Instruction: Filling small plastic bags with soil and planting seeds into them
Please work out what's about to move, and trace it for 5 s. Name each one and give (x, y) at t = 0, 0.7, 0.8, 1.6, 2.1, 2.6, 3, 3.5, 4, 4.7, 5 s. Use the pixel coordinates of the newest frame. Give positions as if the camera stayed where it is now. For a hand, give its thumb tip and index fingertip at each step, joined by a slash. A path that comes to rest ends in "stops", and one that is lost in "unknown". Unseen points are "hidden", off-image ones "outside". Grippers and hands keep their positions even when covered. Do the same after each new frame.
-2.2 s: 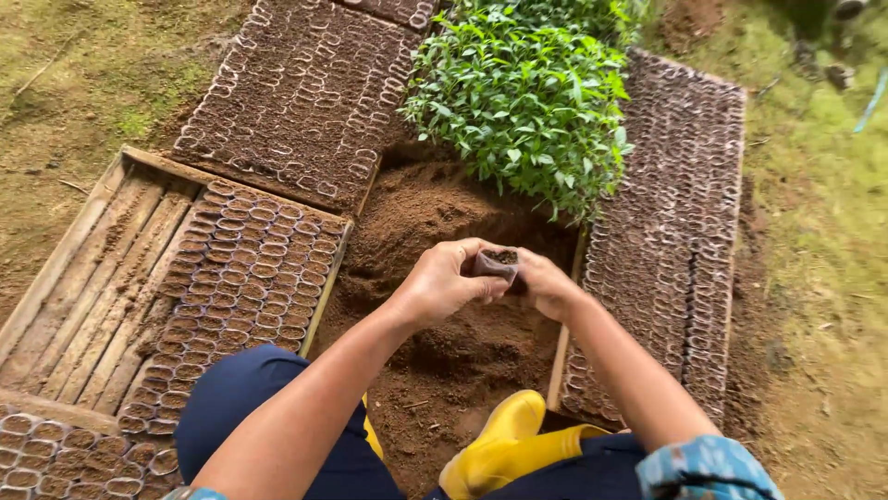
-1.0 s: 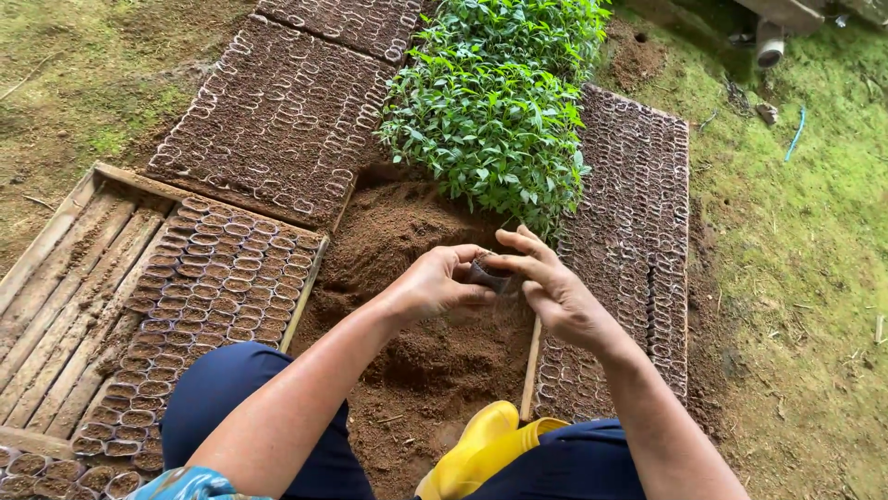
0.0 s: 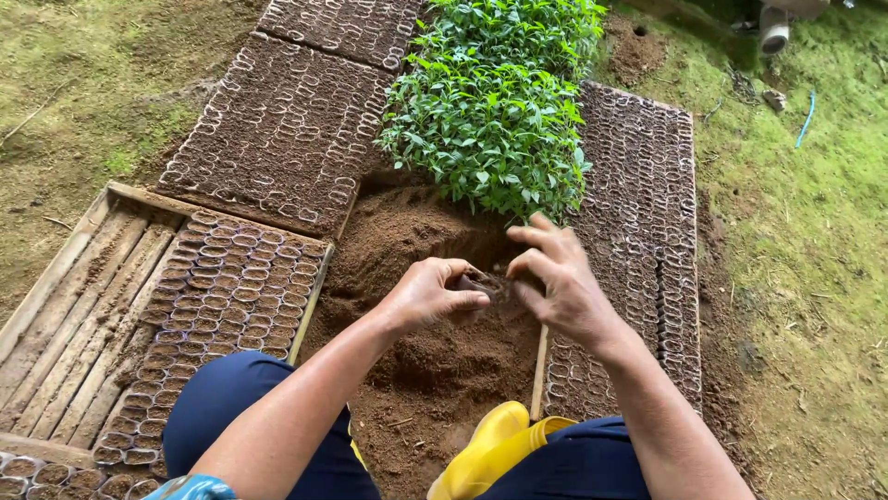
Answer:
small plastic seedling bag: (479, 287) (491, 302) (494, 302) (475, 293) (466, 287) (450, 269) (449, 257) (473, 279) (487, 287) (479, 287) (473, 296)
left hand: (488, 302)/(488, 285) (487, 300)/(511, 285) (491, 308)/(508, 293) (479, 316)/(489, 287) (484, 297)/(487, 297) (461, 281)/(464, 256) (468, 274)/(464, 247) (489, 299)/(493, 270) (498, 311)/(503, 288) (494, 308)/(498, 299) (495, 301)/(493, 306)
right hand: (513, 283)/(506, 273) (502, 295)/(501, 287) (512, 284)/(501, 271) (540, 299)/(481, 273) (514, 311)/(463, 276) (482, 297)/(481, 278) (453, 316)/(459, 299) (526, 231)/(514, 224) (526, 236)/(514, 232) (526, 303)/(474, 273) (522, 314)/(471, 281)

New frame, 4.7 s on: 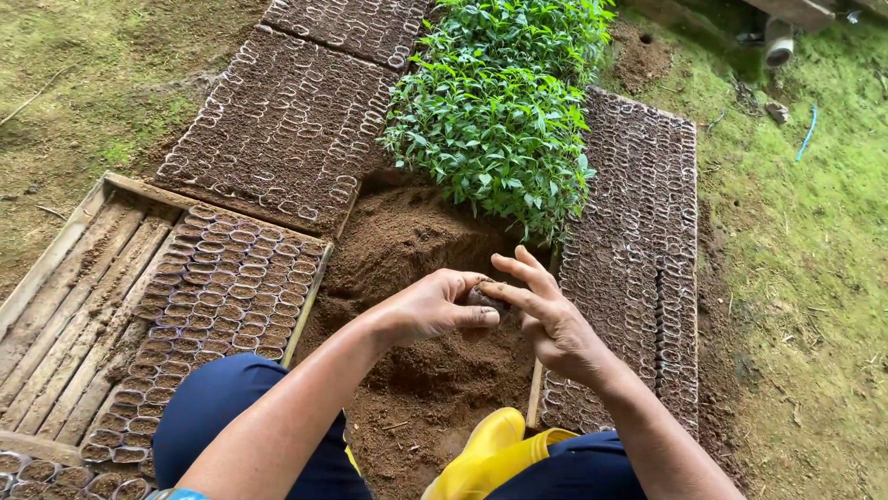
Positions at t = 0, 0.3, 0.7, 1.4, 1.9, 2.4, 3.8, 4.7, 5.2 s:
small plastic seedling bag: (484, 299) (478, 308) (486, 308) (487, 317) (480, 313) (480, 313) (482, 313) (505, 329) (504, 345)
left hand: (499, 320)/(503, 311) (501, 313)/(498, 318) (498, 286)/(498, 311) (493, 344)/(488, 333) (494, 344)/(490, 327) (494, 342)/(497, 328) (494, 341)/(495, 323) (501, 347)/(511, 328) (504, 356)/(510, 337)
right hand: (532, 316)/(481, 286) (526, 327)/(477, 293) (518, 313)/(506, 290) (518, 331)/(525, 323) (496, 332)/(500, 320) (538, 311)/(524, 301) (532, 314)/(517, 296) (525, 312)/(515, 301) (513, 329)/(510, 324)

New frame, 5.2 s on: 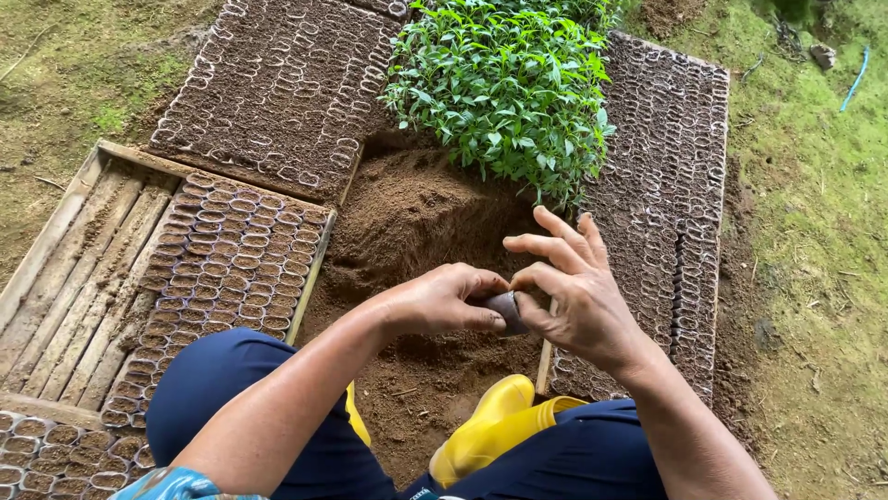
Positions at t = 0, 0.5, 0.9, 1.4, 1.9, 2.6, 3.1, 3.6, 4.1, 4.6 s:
small plastic seedling bag: (508, 311) (501, 277) (490, 282) (462, 243) (458, 249) (497, 287) (493, 277) (496, 288) (487, 288) (485, 290)
left hand: (508, 322)/(516, 303) (505, 295)/(512, 280) (503, 283)/(505, 281) (472, 258)/(478, 232) (468, 263)/(473, 236) (504, 311)/(510, 286) (508, 300)/(516, 273) (504, 313)/(514, 289) (502, 305)/(509, 291) (497, 317)/(499, 292)
right hand: (518, 294)/(515, 289) (542, 293)/(499, 251) (536, 303)/(485, 258) (486, 271)/(471, 273) (460, 325)/(457, 314) (540, 228)/(526, 222) (550, 294)/(499, 257) (550, 302)/(494, 262) (536, 303)/(483, 269) (559, 286)/(511, 244)

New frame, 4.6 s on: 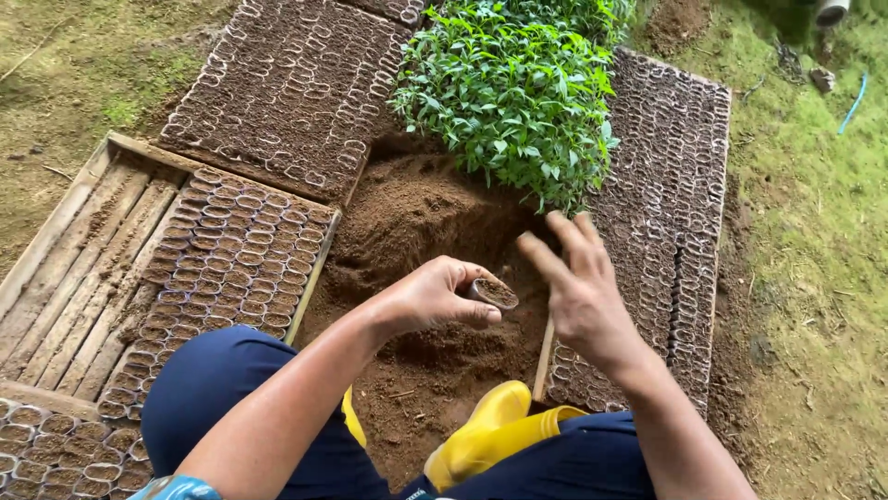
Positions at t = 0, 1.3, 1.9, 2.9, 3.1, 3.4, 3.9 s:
small plastic seedling bag: (490, 293) (500, 271) (504, 275) (498, 303) (496, 305) (501, 297) (492, 304)
left hand: (502, 319)/(504, 296) (489, 284)/(510, 237) (509, 295)/(514, 259) (510, 311)/(520, 307) (509, 309)/(518, 309) (514, 320)/(526, 302) (512, 326)/(518, 309)
right hand: (563, 291)/(518, 248) (518, 286)/(516, 246) (516, 297)/(517, 240) (546, 320)/(490, 282) (536, 321)/(487, 282) (551, 310)/(504, 262) (537, 316)/(488, 285)

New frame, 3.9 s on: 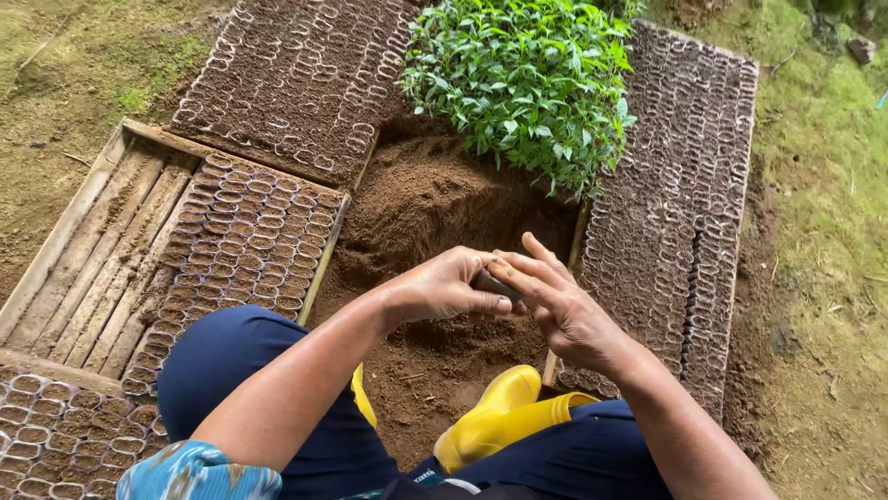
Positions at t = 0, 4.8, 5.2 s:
right hand: (543, 298)/(492, 266) (638, 460)/(637, 449) (618, 452)/(618, 452)

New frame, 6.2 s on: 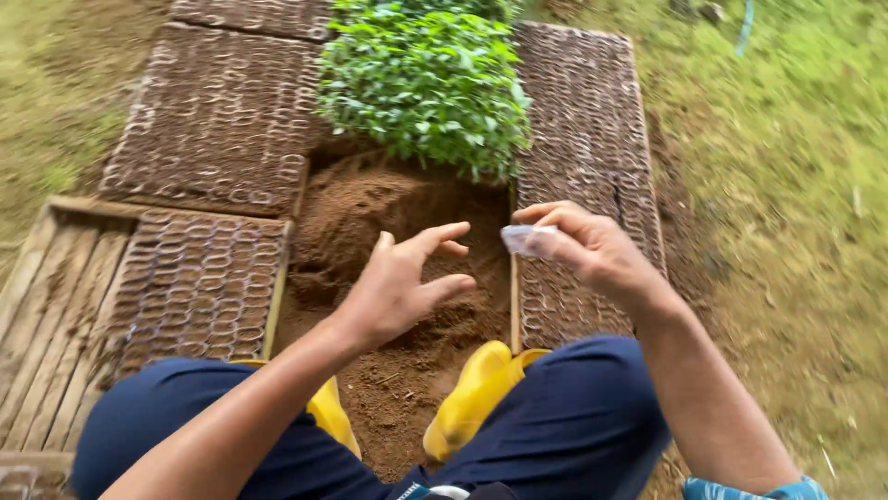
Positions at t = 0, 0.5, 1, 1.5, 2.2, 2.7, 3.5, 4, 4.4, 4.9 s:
small plastic seedling bag: (524, 240) (426, 237) (416, 224) (423, 244) (433, 239) (434, 249) (436, 260) (437, 272) (438, 284) (436, 306)
left hand: (468, 282)/(467, 224) (420, 236)/(416, 237) (397, 218)/(407, 242) (422, 232)/(429, 258) (428, 247)/(424, 247) (426, 261)/(424, 240) (422, 269)/(423, 264) (417, 284)/(424, 277) (425, 298)/(427, 296) (408, 309)/(425, 313)
right hand: (531, 248)/(527, 248) (427, 233)/(427, 246) (447, 199)/(437, 208) (439, 254)/(426, 231) (443, 244)/(439, 242) (449, 253)/(445, 250) (442, 276)/(443, 270) (446, 276)/(446, 270) (440, 288)/(437, 289) (440, 294)/(433, 303)

